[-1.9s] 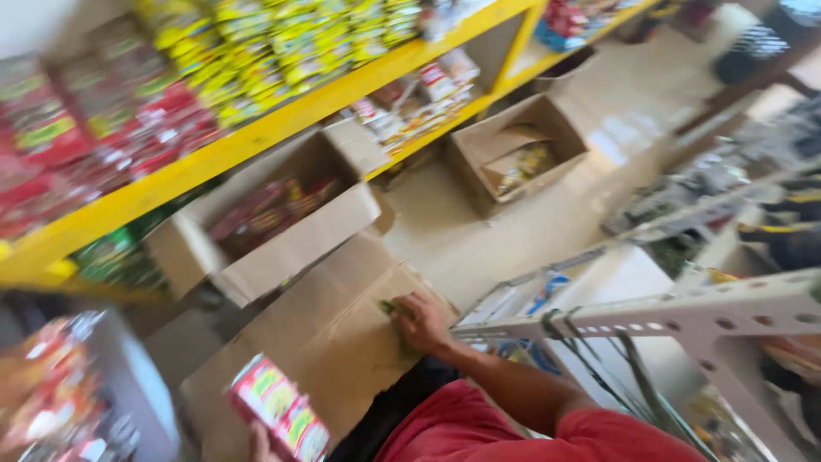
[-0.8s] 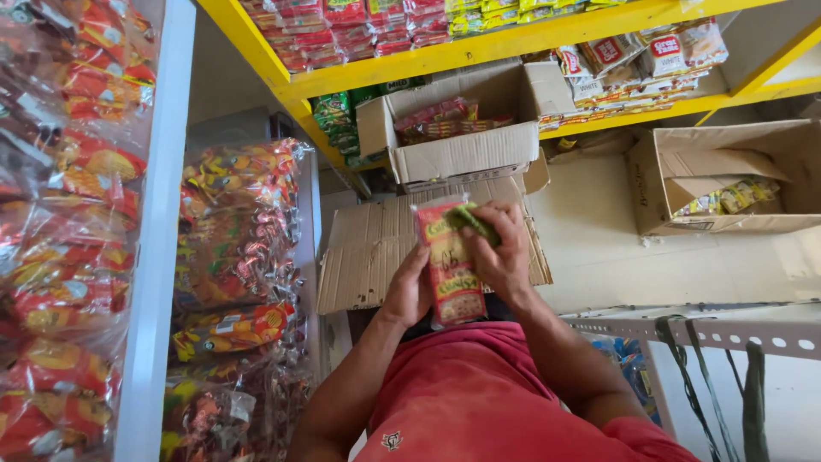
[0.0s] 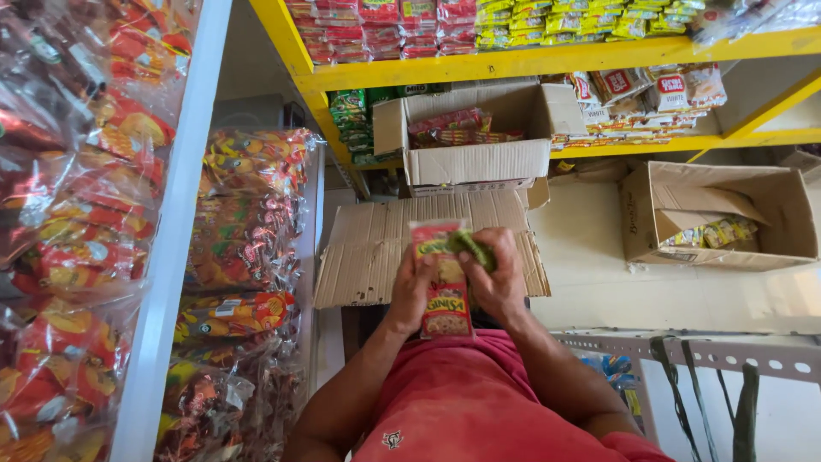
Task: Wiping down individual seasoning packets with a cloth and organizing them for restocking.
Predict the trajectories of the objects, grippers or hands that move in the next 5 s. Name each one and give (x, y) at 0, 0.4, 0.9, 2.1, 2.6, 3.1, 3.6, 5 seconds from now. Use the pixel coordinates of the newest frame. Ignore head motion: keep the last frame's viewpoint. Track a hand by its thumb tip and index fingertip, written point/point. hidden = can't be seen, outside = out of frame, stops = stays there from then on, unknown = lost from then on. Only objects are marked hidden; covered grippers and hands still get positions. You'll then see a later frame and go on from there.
red and yellow Ginisa seasoning pack: (441, 278) (438, 275) (421, 245) (423, 277) (391, 247) (403, 224) (429, 154) (346, 181)
olive green cloth: (472, 249) (467, 264) (466, 278) (466, 242) (442, 252) (444, 228) (470, 175) (358, 244)
left hand: (434, 249)/(442, 247) (432, 250)/(436, 244) (410, 229)/(414, 218) (408, 253)/(421, 244) (364, 225)/(378, 222) (377, 214)/(404, 210) (406, 137)/(439, 115) (303, 165)/(357, 160)
right hand: (460, 259)/(467, 243) (457, 267)/(465, 252) (451, 282)/(461, 264) (453, 251)/(469, 231) (423, 268)/(438, 243) (423, 235)/(443, 215) (454, 175)/(476, 162) (349, 260)/(342, 242)

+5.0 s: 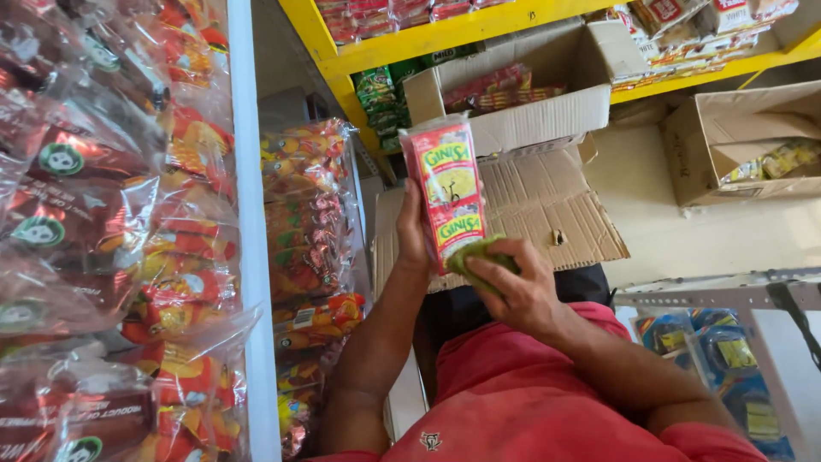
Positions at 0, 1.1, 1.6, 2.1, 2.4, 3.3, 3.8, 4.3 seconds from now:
red and yellow Ginisa seasoning pack: (448, 195) (453, 193) (452, 198) (455, 222) (455, 228) (454, 226) (448, 217) (454, 228)
olive green cloth: (480, 261) (488, 256) (470, 274) (480, 276) (508, 250) (483, 272) (571, 254) (575, 257)
left hand: (406, 184)/(455, 173) (420, 199)/(459, 176) (426, 215)/(446, 195) (427, 241)/(442, 214) (424, 238)/(453, 213) (424, 230)/(454, 215) (415, 206)/(446, 199) (432, 210)/(447, 214)
right hand: (470, 277)/(464, 260) (481, 255)/(484, 240) (467, 272)/(467, 257) (477, 273)/(479, 260) (498, 252)/(502, 236) (480, 272)/(478, 261) (561, 229)/(565, 218) (561, 232)/(571, 217)

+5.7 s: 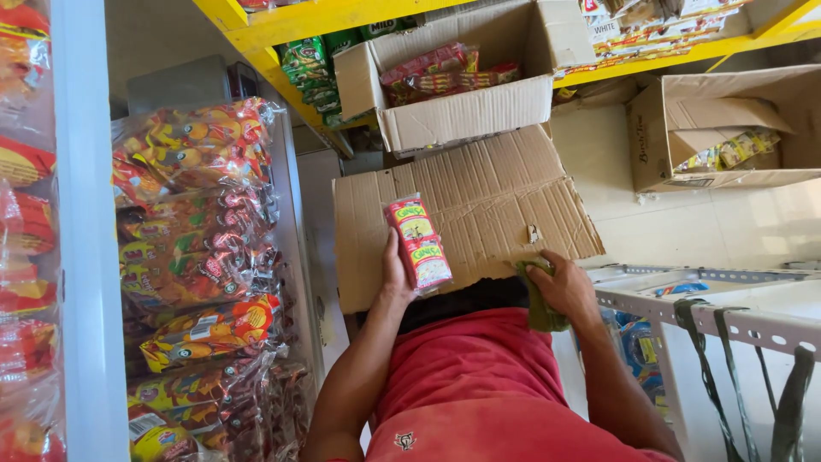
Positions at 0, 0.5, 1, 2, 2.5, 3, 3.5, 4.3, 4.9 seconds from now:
red and yellow Ginisa seasoning pack: (418, 244) (414, 247) (425, 241) (439, 280) (414, 252) (410, 259) (421, 263) (425, 283) (426, 269)
olive green cloth: (540, 295) (535, 295) (444, 278) (468, 247) (453, 290) (457, 285) (493, 285) (451, 256) (442, 311)
left hand: (392, 226)/(414, 225) (383, 227)/(411, 221) (415, 241)/(425, 216) (430, 268)/(440, 259) (406, 248)/(413, 239) (408, 255)/(410, 238) (384, 249)/(423, 237) (417, 271)/(435, 234) (409, 247)/(412, 223)
right hand: (528, 271)/(540, 255) (522, 272)/(530, 257) (442, 279)/(441, 264) (459, 240)/(468, 233) (440, 291)/(447, 281) (443, 287)/(451, 277) (481, 286)/(490, 273) (439, 255)/(447, 245) (431, 308)/(435, 295)

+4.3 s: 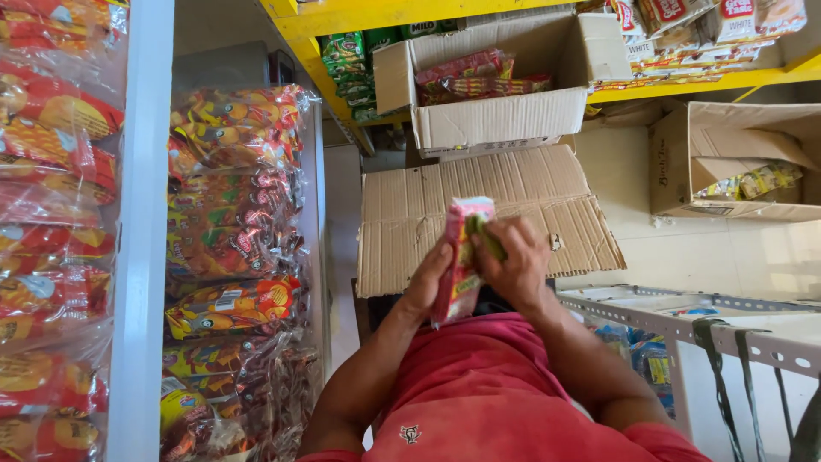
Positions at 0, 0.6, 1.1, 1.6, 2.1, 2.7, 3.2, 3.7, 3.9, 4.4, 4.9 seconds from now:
red and yellow Ginisa seasoning pack: (460, 259) (457, 251) (451, 250) (465, 270) (453, 268) (437, 248) (449, 263) (455, 281) (444, 244) (457, 262) (438, 250)
olive green cloth: (485, 239) (473, 289) (468, 263) (499, 205) (476, 272) (449, 304) (464, 263) (475, 220) (438, 266) (477, 220) (505, 238)
left hand: (457, 244)/(474, 215) (445, 227)/(447, 207) (443, 231)/(440, 207) (462, 253)/(454, 222) (422, 233)/(452, 227) (414, 221)/(438, 220) (435, 236)/(453, 224) (454, 243)/(472, 238) (424, 224)/(445, 226) (448, 229)/(471, 232) (414, 217)/(452, 215)
right hand: (474, 238)/(483, 228) (463, 286)/(468, 273) (462, 263)/(467, 254) (490, 206)/(499, 198) (460, 275)/(466, 259) (444, 303)/(441, 294) (452, 260)/(455, 250) (462, 213)/(472, 207) (431, 265)/(430, 252) (468, 210)/(476, 205) (510, 206)/(510, 211)

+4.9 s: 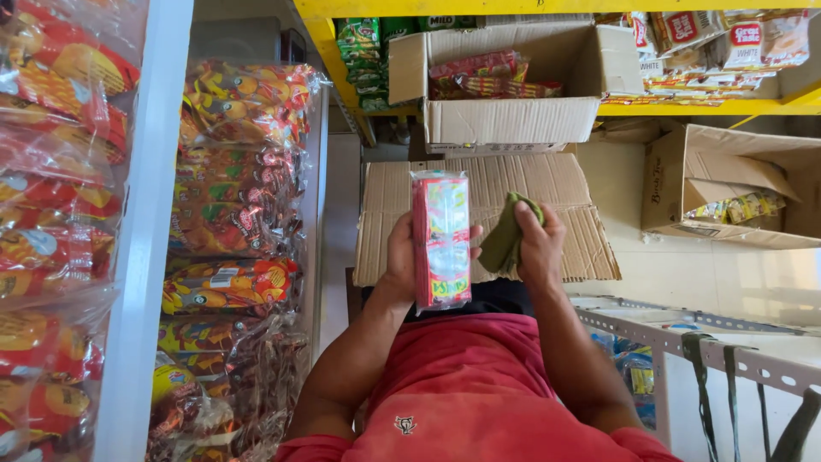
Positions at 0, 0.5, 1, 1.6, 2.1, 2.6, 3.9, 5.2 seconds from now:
red and yellow Ginisa seasoning pack: (441, 241) (460, 267) (459, 271) (452, 259) (447, 248) (419, 203) (445, 238) (446, 284)
olive green cloth: (508, 235) (486, 257) (481, 239) (476, 260) (473, 268) (486, 279) (478, 252) (500, 250)
left hand: (420, 206)/(458, 208) (468, 235)/(460, 211) (457, 229)/(458, 213) (450, 225)/(448, 206) (440, 213)/(437, 195) (389, 176)/(392, 168) (428, 228)/(447, 207) (449, 282)/(464, 288)
right hand: (516, 203)/(515, 208) (470, 257)/(479, 245) (472, 237)/(481, 230) (465, 255)/(473, 245) (459, 263)/(469, 256) (473, 280)/(478, 271) (480, 263)/(487, 228) (492, 261)/(487, 242)

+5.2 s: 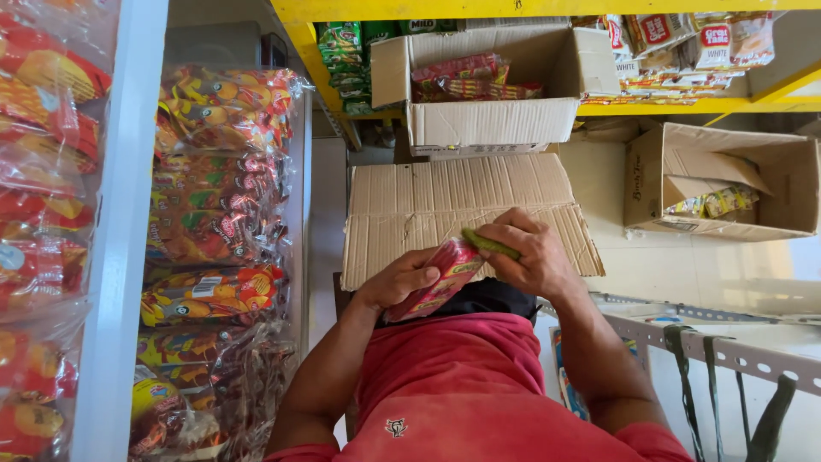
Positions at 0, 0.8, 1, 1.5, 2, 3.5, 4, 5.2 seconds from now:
red and yellow Ginisa seasoning pack: (436, 277) (429, 201) (428, 184) (421, 188) (418, 185) (417, 193) (439, 201) (455, 219)
olive green cloth: (489, 243) (494, 216) (446, 222) (477, 247) (468, 245) (483, 243) (443, 250) (492, 262)
left hand: (439, 276)/(454, 281) (399, 181)/(443, 178) (402, 165)/(440, 162) (384, 151)/(423, 151) (383, 157)/(418, 156) (377, 160)/(413, 162) (407, 170)/(429, 172) (438, 200)/(448, 184)
right hand: (482, 253)/(476, 234) (486, 214)/(490, 193) (442, 233)/(443, 213) (456, 251)/(456, 243) (452, 249)/(455, 239) (479, 246)/(478, 235) (449, 240)/(450, 231) (481, 272)/(481, 251)

